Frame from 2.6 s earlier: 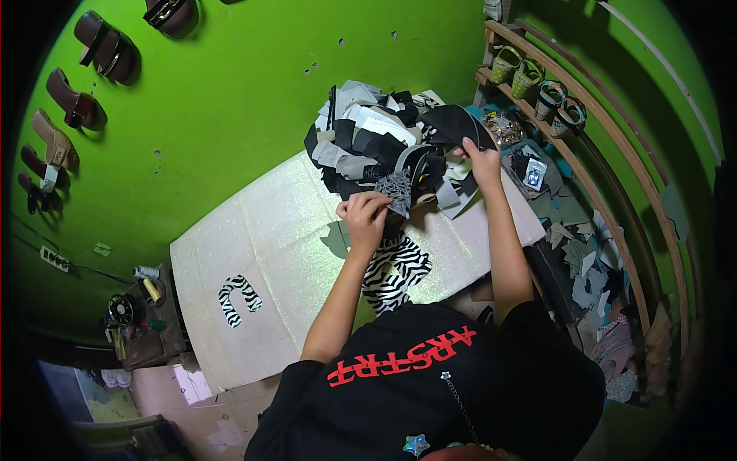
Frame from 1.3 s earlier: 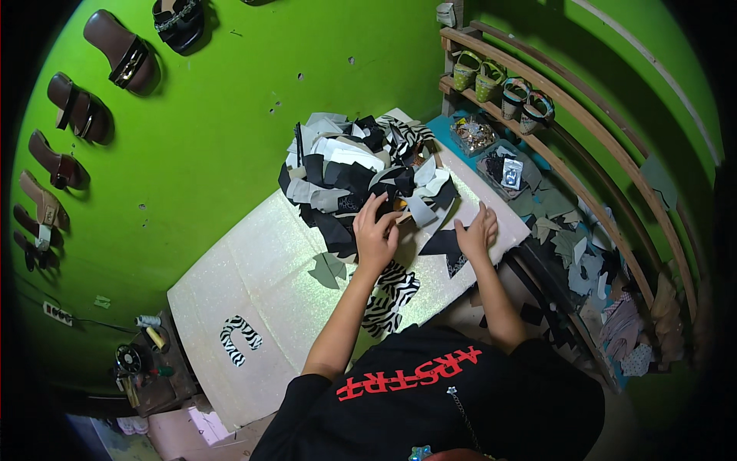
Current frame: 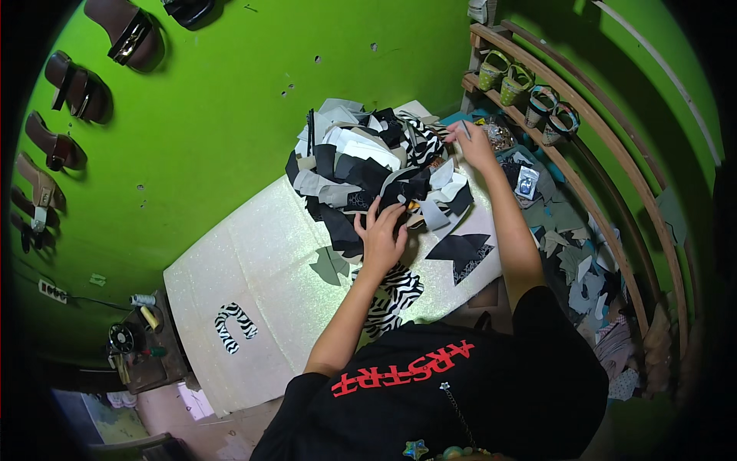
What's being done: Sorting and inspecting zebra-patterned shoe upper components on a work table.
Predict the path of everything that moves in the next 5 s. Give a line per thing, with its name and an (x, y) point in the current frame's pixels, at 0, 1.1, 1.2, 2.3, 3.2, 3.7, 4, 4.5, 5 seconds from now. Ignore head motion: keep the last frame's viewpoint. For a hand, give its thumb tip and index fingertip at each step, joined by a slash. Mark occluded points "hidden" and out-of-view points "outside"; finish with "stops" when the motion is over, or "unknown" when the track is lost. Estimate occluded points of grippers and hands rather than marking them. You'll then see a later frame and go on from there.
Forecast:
zebra-patterned shoe upper: (427, 139) (406, 215) (397, 221) (255, 314) (232, 309) stops
left hand: (403, 228)/(403, 210) (378, 217)/(388, 213) (370, 216)/(381, 220) (251, 324)/(254, 322) (232, 320)/(231, 319) (229, 320)/(227, 320) (231, 321)/(225, 316) (236, 322)/(220, 314) (232, 321)/(219, 316)
right hand: (454, 131)/(449, 135) (436, 222)/(433, 222) (426, 231)/(424, 232) (265, 305)/(271, 302) (242, 305)/(242, 303) (246, 308)/(243, 306) (248, 310)/(245, 306) (257, 308)/(259, 302) (254, 315)/(254, 304)

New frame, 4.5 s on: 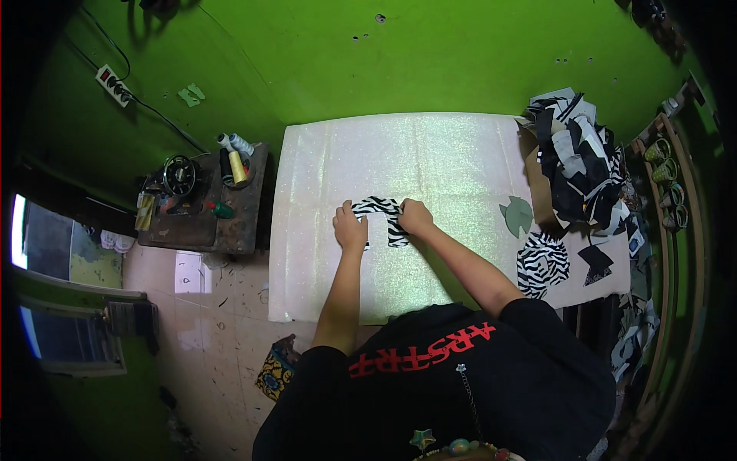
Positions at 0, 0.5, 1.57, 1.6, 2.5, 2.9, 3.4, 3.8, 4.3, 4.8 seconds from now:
zebra-patterned shoe upper: hidden (542, 245) (544, 246) (544, 246) (455, 207) (371, 208) stops
left hand: (364, 220)/(349, 203) (361, 218)/(348, 204) (522, 270)/(520, 251) (522, 271)/(520, 252) (435, 235)/(431, 235) (351, 239)/(343, 225) (350, 229)/(344, 218) (353, 229)/(349, 218) (356, 227)/(351, 217) (368, 218)/(369, 217)
right hand: (401, 218)/(404, 212) (398, 223)/(400, 212) (545, 263)/(555, 251) (545, 263)/(555, 251) (467, 214)/(472, 208) (393, 221)/(396, 207) (398, 222)/(397, 210) (399, 222)/(400, 211) (396, 222)/(406, 206) (385, 221)/(386, 206)

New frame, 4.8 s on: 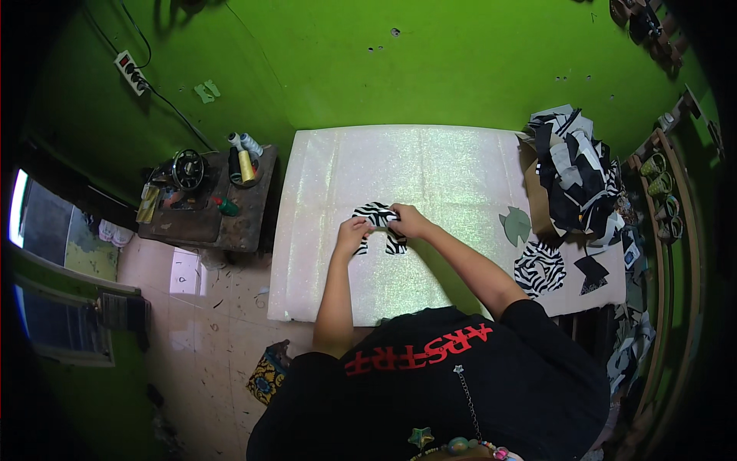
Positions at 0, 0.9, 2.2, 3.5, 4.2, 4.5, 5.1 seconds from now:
light gray fabric strip: hidden hidden hidden hidden (611, 233) (593, 242) (599, 241)
left hand: (371, 224)/(371, 224) (359, 220)/(354, 219) (464, 220)/(458, 211) (572, 212)/(562, 212) (593, 236)/(586, 225) (588, 249)/(585, 229) (580, 234)/(577, 226)
right hand: (388, 227)/(388, 213) (385, 214)/(390, 210) (502, 229)/(504, 233) (581, 220)/(580, 214) (599, 238)/(599, 239) (616, 227)/(618, 225) (587, 191)/(593, 178)

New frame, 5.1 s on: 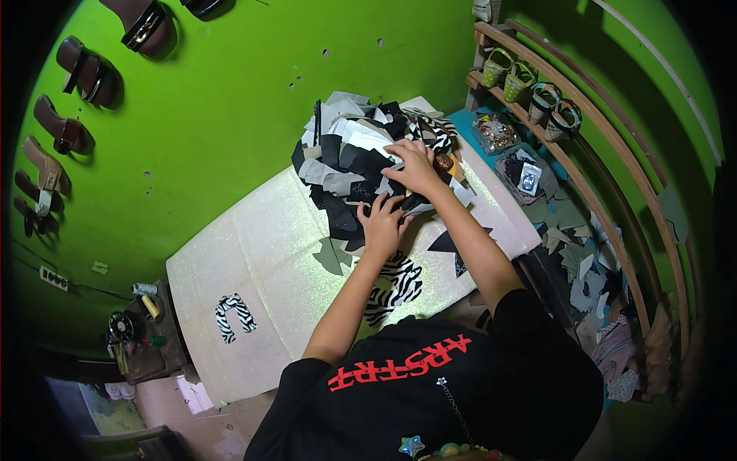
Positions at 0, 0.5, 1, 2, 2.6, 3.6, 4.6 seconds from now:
black fabric piece: hidden hidden hidden (438, 164) (462, 230) (452, 237) (452, 237)
zebra-patterned shoe upper: (372, 270) (372, 270) (372, 270) (372, 270) (372, 270) (369, 279) (327, 274)
bunch of zebra and gold shoe uppers: (366, 137) (366, 137) (366, 137) (366, 137) (378, 154) (368, 143) (368, 143)
left hand: (409, 222)/(403, 214) (388, 216)/(371, 192) (379, 225)/(382, 217) (383, 184)/(380, 174) (374, 174)/(373, 169) (341, 273)/(336, 266) (316, 291)/(316, 291)
right hand: (388, 173)/(390, 154) (413, 192)/(402, 188) (420, 180)/(421, 176) (456, 174)/(459, 169) (471, 224)/(480, 226) (376, 270)/(375, 265) (335, 269)/(341, 263)

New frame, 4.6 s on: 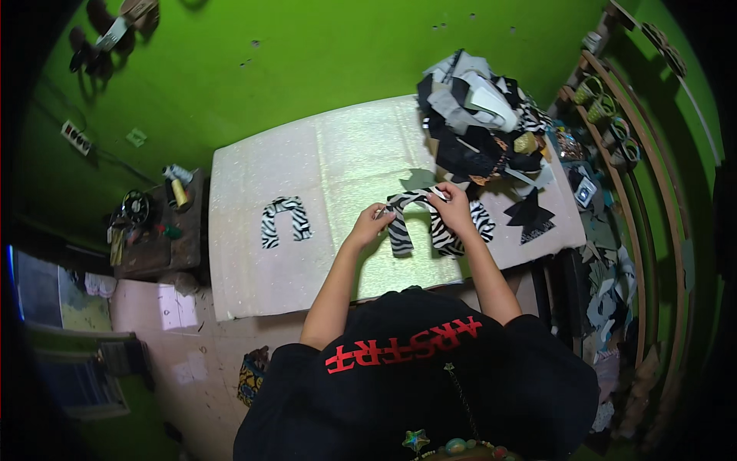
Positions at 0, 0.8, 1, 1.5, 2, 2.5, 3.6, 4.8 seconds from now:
zebra-patterned shoe upper: (415, 199) (285, 204) (285, 206) (287, 205) (286, 205) (282, 208) (285, 205) (287, 203)
left hand: (394, 214)/(392, 216) (268, 231)/(264, 229) (268, 229)/(264, 227) (272, 231)/(268, 229) (271, 230)/(263, 227) (292, 225)/(282, 205) (278, 215)/(273, 215) (365, 198)/(346, 179)
right hand: (428, 196)/(432, 193) (306, 211)/(307, 201) (305, 208)/(305, 199) (307, 211)/(311, 204) (309, 210)/(313, 206) (289, 213)/(290, 209) (302, 204)/(307, 203) (403, 176)/(404, 174)

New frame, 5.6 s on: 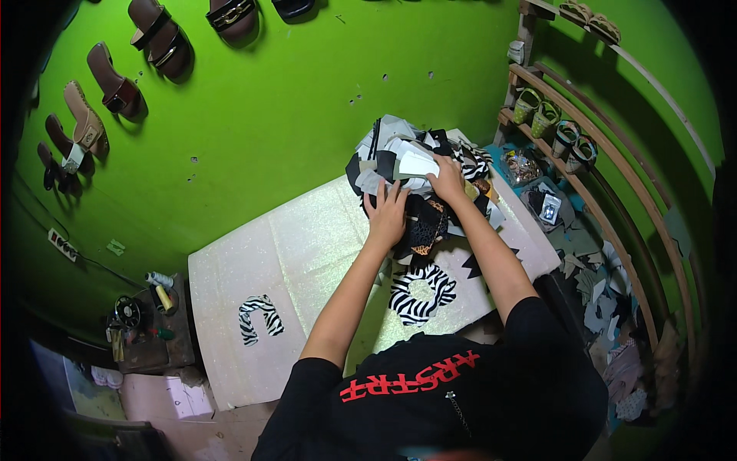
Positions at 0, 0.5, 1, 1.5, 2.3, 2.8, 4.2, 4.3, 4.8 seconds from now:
bunch of zebra and gold shoe uppers: (417, 161) (412, 165) (425, 188) (431, 208) (426, 290) (433, 293) stops
bunch of zebra shoe uppers: hidden hidden hidden hidden (391, 186) (393, 188) (424, 178) (428, 183) (423, 224)
gray-green fabric piece: hidden hidden hidden hidden (413, 171) (413, 171) (393, 195) (392, 199) (375, 208)
left hand: (401, 214)/(406, 191) (400, 219)/(395, 203) (354, 198)/(387, 207) (389, 224)/(382, 196) (396, 288)/(392, 283) (393, 223)/(380, 210) (387, 196)/(389, 194) (385, 201)/(388, 203) (375, 205)/(370, 219)
right hand: (429, 176)/(434, 156) (426, 175)/(427, 165) (429, 165)/(428, 166) (435, 193)/(427, 195) (440, 272)/(439, 264) (426, 196)/(427, 191) (433, 191)/(425, 195) (437, 193)/(424, 196) (451, 231)/(436, 227)

